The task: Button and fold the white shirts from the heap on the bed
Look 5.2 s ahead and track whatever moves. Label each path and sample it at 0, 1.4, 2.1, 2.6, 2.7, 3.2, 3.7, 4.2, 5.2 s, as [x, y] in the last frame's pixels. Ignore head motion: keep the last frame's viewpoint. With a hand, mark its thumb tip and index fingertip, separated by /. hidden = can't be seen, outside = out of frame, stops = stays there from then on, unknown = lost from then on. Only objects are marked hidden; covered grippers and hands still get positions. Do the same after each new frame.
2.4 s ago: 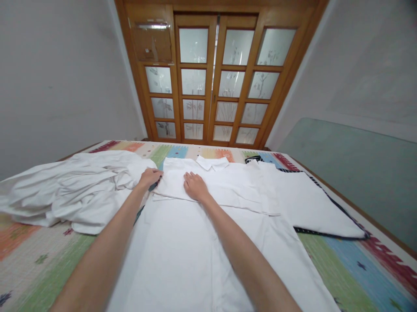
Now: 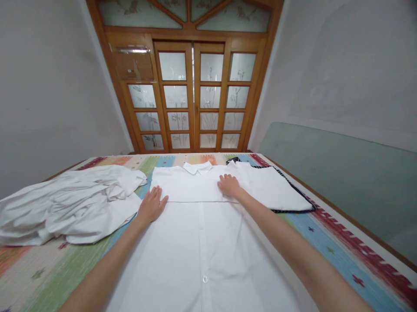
white collared shirt: [202, 227] [201, 218] [202, 223] stops
left hand: [165, 198]/[162, 190] [160, 172]/[160, 173] [187, 191]/[184, 183] [179, 193]/[175, 185] stops
right hand: [218, 183]/[220, 180] [230, 176]/[230, 173] [217, 190]/[218, 183] [201, 187]/[196, 182] [191, 189]/[187, 183] [192, 181]/[200, 174] [190, 183]/[197, 175] [190, 184]/[196, 177] [207, 195]/[219, 191]

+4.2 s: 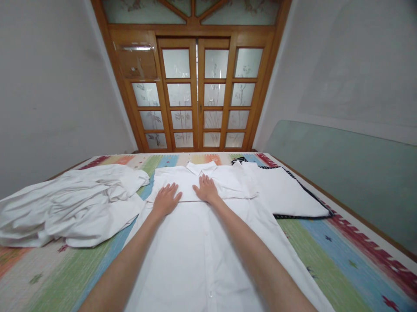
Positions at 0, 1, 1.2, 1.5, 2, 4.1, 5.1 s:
right hand: [194, 186]/[200, 177] [212, 198]/[224, 194] [214, 198]/[225, 193] [215, 199]/[222, 189] [237, 190]/[233, 185] [243, 189]/[238, 186] [234, 189]/[235, 185]

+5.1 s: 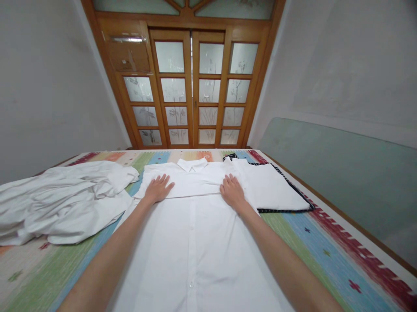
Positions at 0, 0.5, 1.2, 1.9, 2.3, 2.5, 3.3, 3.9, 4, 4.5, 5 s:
white collared shirt: [192, 224] [192, 224] [192, 224] [189, 231] [189, 227] [190, 224] [190, 223] [190, 222] [190, 223] [186, 233] [185, 233]
left hand: [173, 184]/[170, 177] [166, 184]/[162, 178] [151, 188]/[147, 181] [133, 194]/[138, 193] [152, 186]/[153, 182] [155, 184]/[154, 179] [158, 181]/[157, 176] [156, 178]/[151, 174] [155, 179]/[150, 175] [148, 186]/[141, 181] [145, 186]/[136, 182]
right hand: [222, 185]/[224, 182] [217, 187]/[221, 180] [216, 189]/[218, 181] [210, 191]/[213, 183] [212, 179]/[217, 173] [212, 176]/[221, 170] [209, 172]/[217, 169] [210, 173]/[219, 167] [210, 173]/[218, 167] [207, 178]/[211, 172] [212, 173]/[218, 172]

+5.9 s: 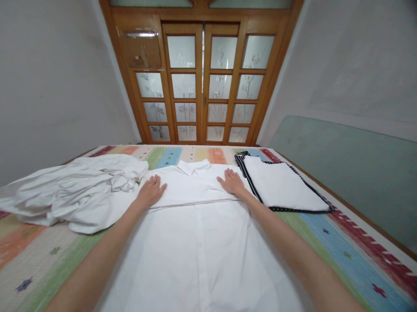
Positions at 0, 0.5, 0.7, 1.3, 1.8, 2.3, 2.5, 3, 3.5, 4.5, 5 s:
white collared shirt: [199, 228] [199, 228] [199, 228] [199, 222] [200, 225] [200, 235] [200, 235] [201, 248] [202, 252] [202, 257] [203, 260]
left hand: [164, 185]/[160, 178] [167, 184]/[163, 177] [166, 181]/[160, 175] [144, 174]/[143, 173] [142, 180]/[148, 174] [142, 280]/[151, 246] [114, 289]/[117, 253] [122, 261]/[119, 258] [111, 259]/[116, 251] [93, 288]/[94, 285] [93, 258]/[95, 257]
right hand: [218, 178]/[226, 171] [222, 178]/[227, 172] [222, 178]/[228, 171] [223, 178]/[229, 171] [224, 180]/[228, 172] [247, 229]/[239, 211] [276, 268]/[269, 234] [275, 245]/[275, 238] [282, 234]/[290, 233] [295, 271]/[284, 253] [304, 253]/[311, 256]

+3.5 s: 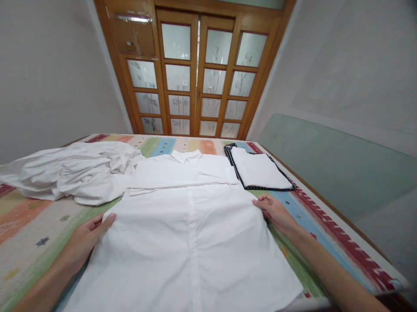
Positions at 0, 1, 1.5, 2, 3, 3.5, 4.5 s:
left hand: [120, 216]/[120, 216] [109, 231]/[107, 235] [107, 213]/[105, 217] [116, 203]/[111, 210] [126, 208]/[118, 211] unknown
right hand: [252, 200]/[259, 202] [258, 224]/[254, 216] [263, 207]/[269, 212] [256, 193]/[258, 197] [245, 199]/[249, 206] [247, 206]/[254, 207] [257, 217]/[255, 207]

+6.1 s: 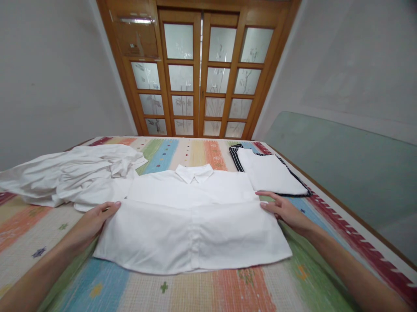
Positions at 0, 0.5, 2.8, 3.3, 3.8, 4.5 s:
left hand: [129, 205]/[124, 207] [107, 232]/[104, 227] unknown
right hand: [259, 202]/[254, 194] [276, 222]/[263, 210] [273, 240]/[280, 247] [273, 235]/[281, 246] [272, 234]/[277, 236] [237, 241]/[223, 228]

